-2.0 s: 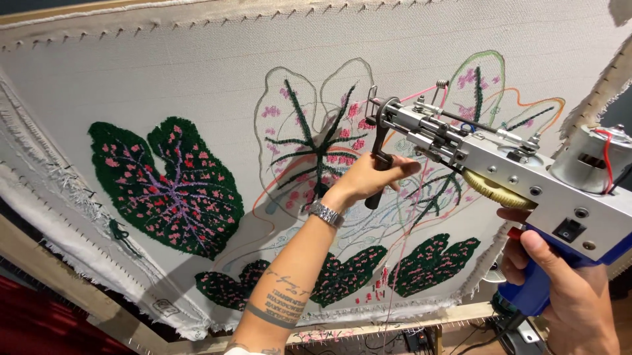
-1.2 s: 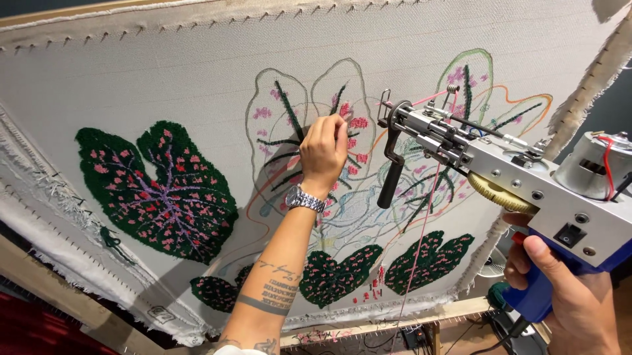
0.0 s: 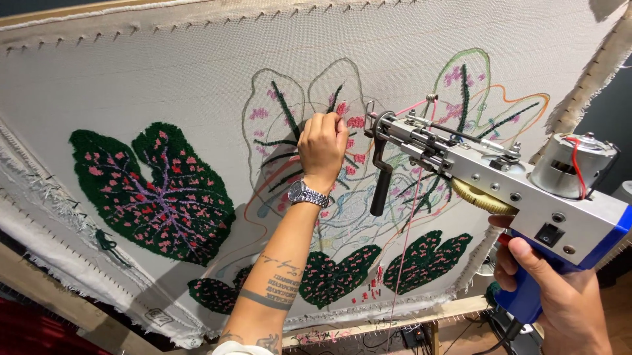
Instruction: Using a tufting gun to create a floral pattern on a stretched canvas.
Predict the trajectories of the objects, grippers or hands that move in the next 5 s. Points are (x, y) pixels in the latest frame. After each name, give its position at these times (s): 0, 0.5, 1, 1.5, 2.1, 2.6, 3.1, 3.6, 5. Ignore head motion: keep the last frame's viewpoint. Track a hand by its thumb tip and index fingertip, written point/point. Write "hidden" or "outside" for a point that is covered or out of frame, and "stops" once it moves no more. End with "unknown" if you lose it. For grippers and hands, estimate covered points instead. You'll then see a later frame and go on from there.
silver and blue tufting gun: (494, 183) (482, 185) (482, 187) (477, 184) (475, 179) (470, 176) (438, 168) (447, 165) (495, 182)
left hand: (344, 121)/(338, 121) (354, 146)/(345, 151) (348, 120)/(343, 115) (351, 154)/(344, 158) (397, 186)/(406, 185) (399, 188)/(400, 192) (384, 163)/(385, 165) (389, 157)/(387, 158) (415, 186)/(420, 188)
right hand: (515, 243)/(505, 225) (503, 242)/(496, 222) (503, 243)/(495, 224) (497, 239)/(488, 220) (498, 236)/(489, 219) (492, 230)/(483, 213) (439, 215)/(441, 203) (448, 212)/(448, 206) (519, 243)/(509, 224)

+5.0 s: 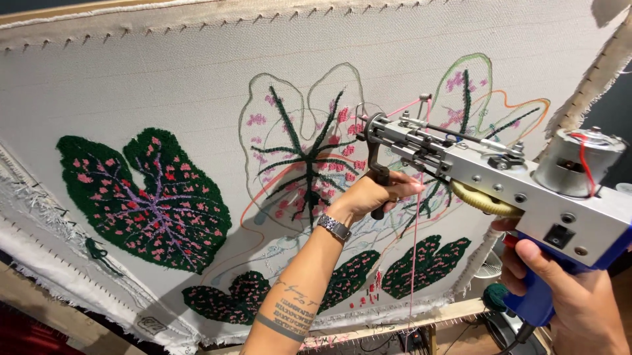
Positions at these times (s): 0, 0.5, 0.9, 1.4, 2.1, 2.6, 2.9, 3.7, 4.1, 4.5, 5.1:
silver and blue tufting gun: (497, 184) (473, 175) (485, 186) (466, 174) (448, 167) (472, 175) (494, 185) (485, 185) (456, 176) (446, 171) (468, 178)
left hand: (417, 188)/(422, 190) (410, 185)/(410, 186) (414, 190)/(414, 188) (405, 175)/(406, 175) (391, 161)/(390, 163) (401, 172)/(407, 168) (412, 184)/(420, 185) (409, 197)/(413, 193) (399, 169)/(403, 170) (389, 161)/(392, 166) (399, 168)/(403, 166)
right hand: (522, 246)/(512, 226) (495, 227)/(486, 217) (510, 242)/(500, 229) (481, 222)/(474, 212) (453, 211)/(455, 208) (488, 229)/(478, 216) (516, 246)/(503, 229) (505, 238)/(492, 226) (462, 223)/(461, 213) (449, 215)/(452, 211) (480, 231)/(474, 220)

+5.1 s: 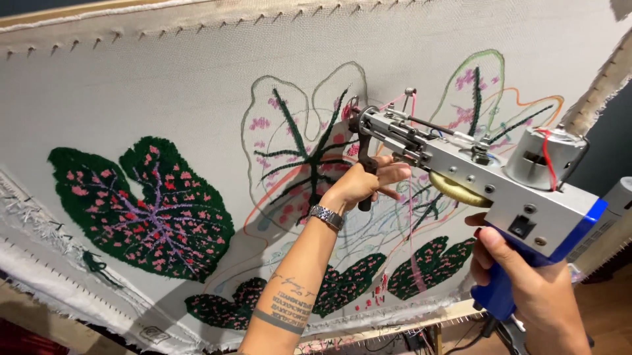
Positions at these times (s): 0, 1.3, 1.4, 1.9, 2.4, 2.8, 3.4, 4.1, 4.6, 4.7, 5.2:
silver and blue tufting gun: (472, 178) (488, 190) (486, 188) (444, 180) (447, 177) (456, 175) (515, 194) (492, 187) (462, 182) (460, 179) (463, 171)
left hand: (401, 169)/(405, 167) (416, 199)/(420, 195) (415, 197)/(420, 190) (392, 171)/(392, 174) (391, 167)/(395, 168) (395, 168)/(396, 167) (424, 186)/(434, 184) (417, 193)/(421, 195) (406, 173)/(407, 176) (404, 171)/(405, 173) (401, 162)/(403, 163)
right hand: (486, 233)/(479, 222) (513, 249)/(500, 235) (509, 246)/(495, 233) (445, 239)/(447, 224) (448, 226)/(454, 224) (458, 226)/(463, 222) (542, 262)/(529, 239) (515, 246)/(503, 231) (468, 232)/(467, 224) (466, 229)/(467, 224) (470, 221)/(468, 213)

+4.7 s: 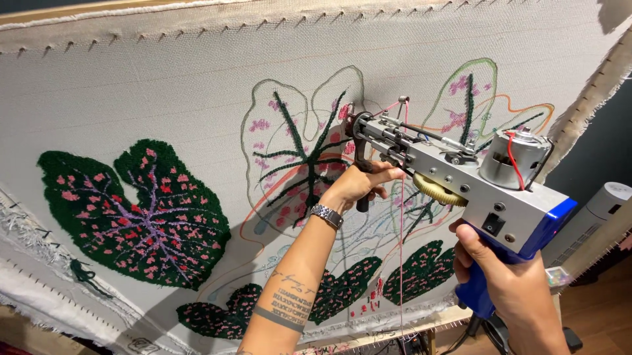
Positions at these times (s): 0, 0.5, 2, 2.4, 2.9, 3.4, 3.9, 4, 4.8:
silver and blue tufting gun: (455, 181) (458, 173) (323, 220) (303, 243) (309, 247) (308, 253) (311, 259) stops
left hand: (399, 174)/(400, 176) (396, 165)/(398, 165) (278, 259)/(287, 259) (259, 277)/(265, 271) (263, 274)/(272, 264) (262, 279)/(271, 269) (263, 284)/(272, 275) stops
right hand: (463, 232)/(463, 226) (466, 223)/(464, 215) (391, 146)/(384, 141) (348, 138)/(347, 131) (348, 142)/(354, 136) (352, 135)/(358, 133) (354, 128)/(360, 128) (361, 131)/(366, 131) (372, 182)/(362, 191)

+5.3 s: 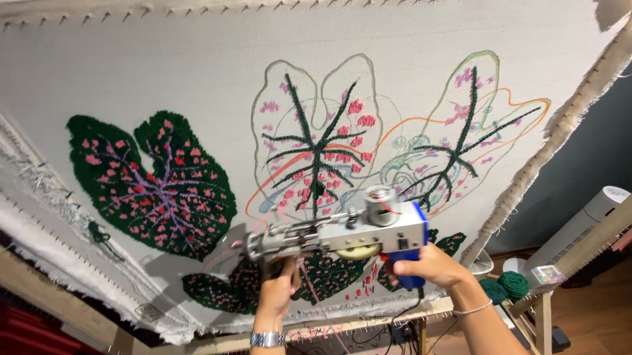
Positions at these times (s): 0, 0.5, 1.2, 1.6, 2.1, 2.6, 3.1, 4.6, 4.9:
silver and blue tufting gun: (348, 239) (407, 232) (420, 230) (426, 232) (442, 222) (495, 169) (502, 158) (455, 143) (456, 141)
left hand: (294, 256)/(302, 259) (346, 254)/(353, 250) (358, 250)/(363, 249) (351, 254)/(351, 235) (371, 225)/(374, 223) (397, 180)/(397, 174) (405, 168)/(403, 164) (391, 142)/(393, 132) (392, 138)/(391, 129)
right hand: (401, 268)/(386, 257) (453, 259)/(435, 258) (469, 262)/(446, 248) (475, 271)/(458, 260) (487, 272)/(470, 260) (508, 228)/(504, 219) (517, 215)/(508, 209) (458, 197)/(458, 193) (458, 193)/(457, 190)

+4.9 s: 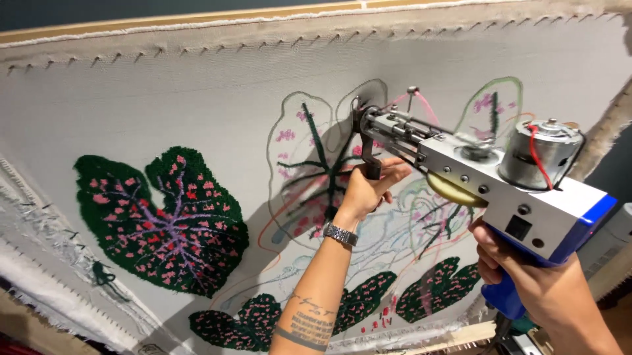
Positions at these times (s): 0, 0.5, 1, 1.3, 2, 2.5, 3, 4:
silver and blue tufting gun: (476, 177) (512, 192) (541, 196) (528, 188) (497, 184) (472, 187) (480, 176) (537, 192)
left hand: (405, 171)/(403, 161) (420, 189)/(428, 178) (430, 194)/(442, 195) (430, 195)/(437, 199) (416, 182)/(424, 184) (401, 174)/(406, 173) (405, 166)/(407, 165) (434, 193)/(444, 187)
right hand: (483, 237)/(481, 233) (532, 258)/(514, 239) (572, 263)/(541, 246) (557, 253)/(534, 242) (510, 245)/(508, 238) (480, 245)/(485, 244) (490, 236)/(491, 232) (562, 258)/(538, 245)

